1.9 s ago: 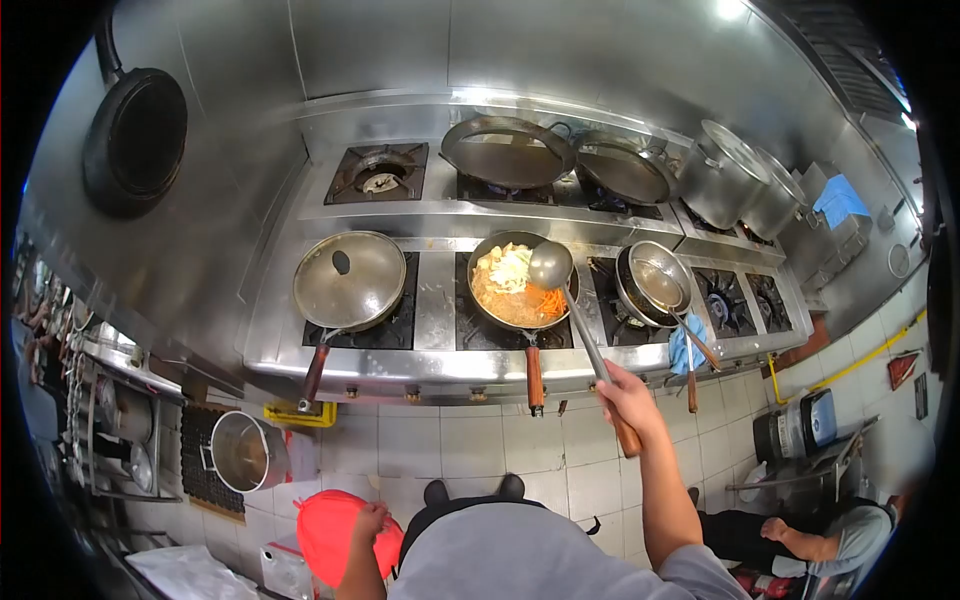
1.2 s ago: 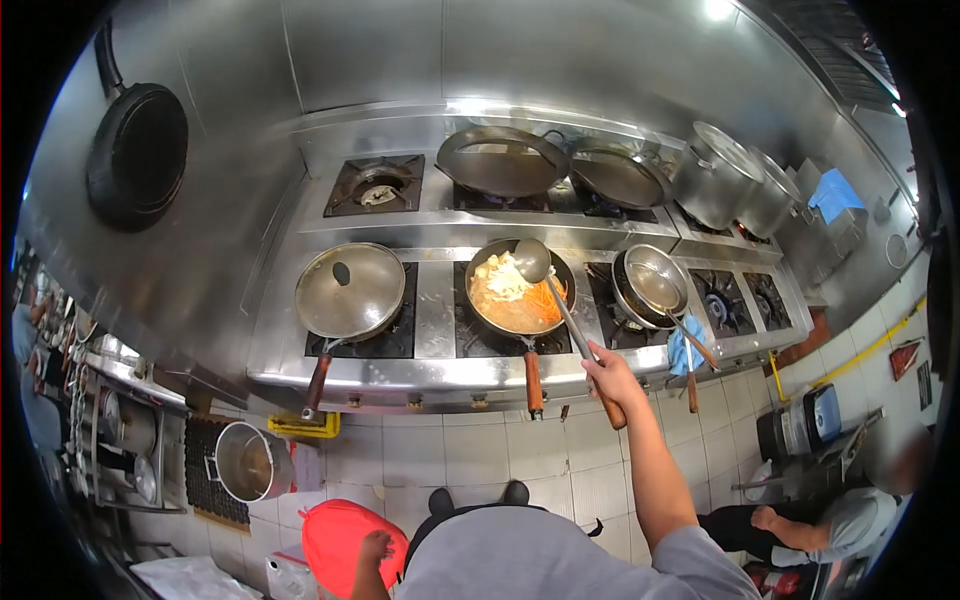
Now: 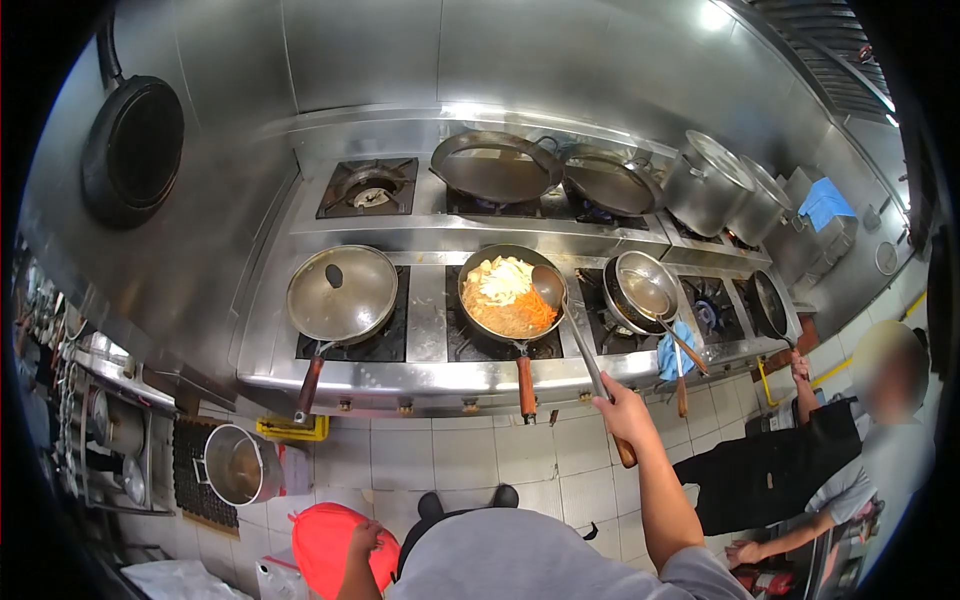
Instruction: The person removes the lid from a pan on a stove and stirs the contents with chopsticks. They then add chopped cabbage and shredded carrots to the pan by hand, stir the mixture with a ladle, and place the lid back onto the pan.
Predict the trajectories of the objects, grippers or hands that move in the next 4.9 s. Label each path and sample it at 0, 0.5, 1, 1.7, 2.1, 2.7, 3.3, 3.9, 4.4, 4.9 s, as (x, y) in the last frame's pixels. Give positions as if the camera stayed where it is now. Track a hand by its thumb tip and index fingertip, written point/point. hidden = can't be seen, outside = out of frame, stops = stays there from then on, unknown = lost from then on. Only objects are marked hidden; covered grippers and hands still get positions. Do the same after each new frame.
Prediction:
long steel ladle with wooden handle: (582, 345) (587, 350) (577, 363) (585, 350) (568, 362) (570, 333) (543, 328) (565, 336) (585, 332) (566, 347)
left hand: (378, 521)/(379, 521) (380, 526)/(382, 527) (380, 523)/(381, 523) (382, 525)/(383, 526) (377, 532)/(378, 532) (379, 532)/(380, 531) (493, 408)/(505, 411) (540, 369)/(540, 375) (531, 368)/(532, 371) (500, 362)/(505, 366)
right hand: (598, 398)/(607, 372) (606, 408)/(614, 378) (601, 410)/(604, 385) (606, 400)/(612, 371) (595, 409)/(594, 387) (593, 388)/(593, 353) (575, 374)/(571, 344) (597, 384)/(593, 354) (602, 388)/(607, 356) (602, 417)/(599, 390)

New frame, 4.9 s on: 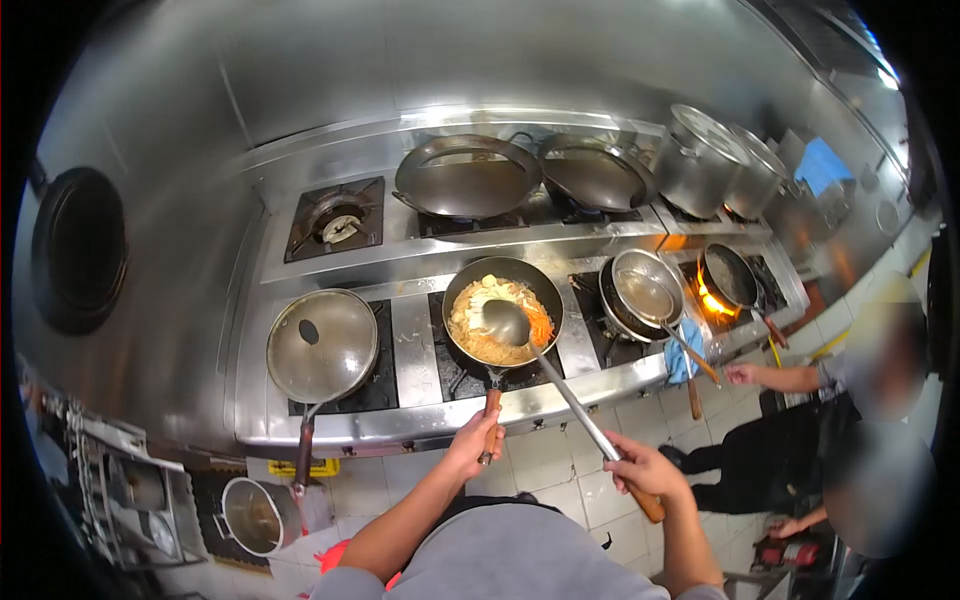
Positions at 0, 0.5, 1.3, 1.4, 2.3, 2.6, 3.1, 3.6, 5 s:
long steel ladle with wooden handle: (564, 390) (514, 401) (544, 388) (566, 391) (610, 437) (628, 436) (620, 371) (593, 344) hidden
glass lid with black knob: (321, 345) (321, 345) (325, 345) (325, 344) (506, 307) (510, 308) (514, 307) hidden hidden
left hand: (495, 410)/(501, 411) (450, 432)/(443, 408) (317, 347)/(318, 329) (316, 344)/(318, 330) (506, 303)/(514, 291) (515, 307)/(522, 296) (519, 307)/(531, 286) (441, 525)/(439, 521) unknown
right hand: (609, 464)/(604, 432) (546, 467)/(547, 439) (541, 466)/(558, 445) (550, 466)/(566, 449) (590, 514)/(601, 499) (608, 511)/(618, 498) (617, 444)/(623, 423) (598, 395)/(601, 370) unknown

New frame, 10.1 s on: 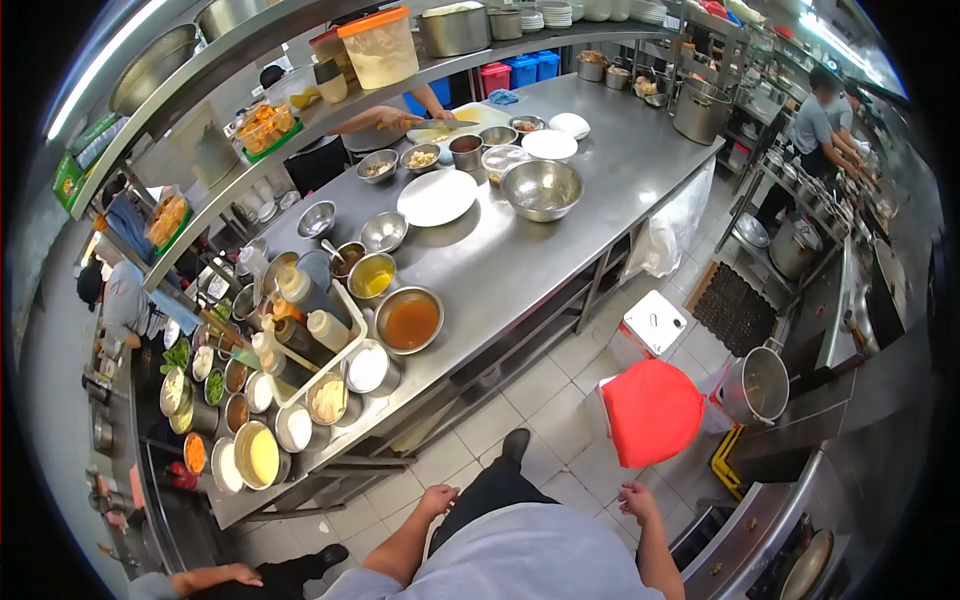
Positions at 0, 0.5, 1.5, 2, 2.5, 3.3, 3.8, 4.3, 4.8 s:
left hand: (458, 487)/(458, 491) (521, 352)/(520, 356) (528, 302)/(517, 279) unknown
right hand: (622, 488)/(623, 484) (643, 483)/(645, 482) (637, 411)/(637, 412) (613, 391)/(614, 392) (615, 390)/(617, 390) (608, 397)/(609, 398) (607, 400)/(608, 401) (606, 403)/(608, 404) (629, 437)/(631, 438)

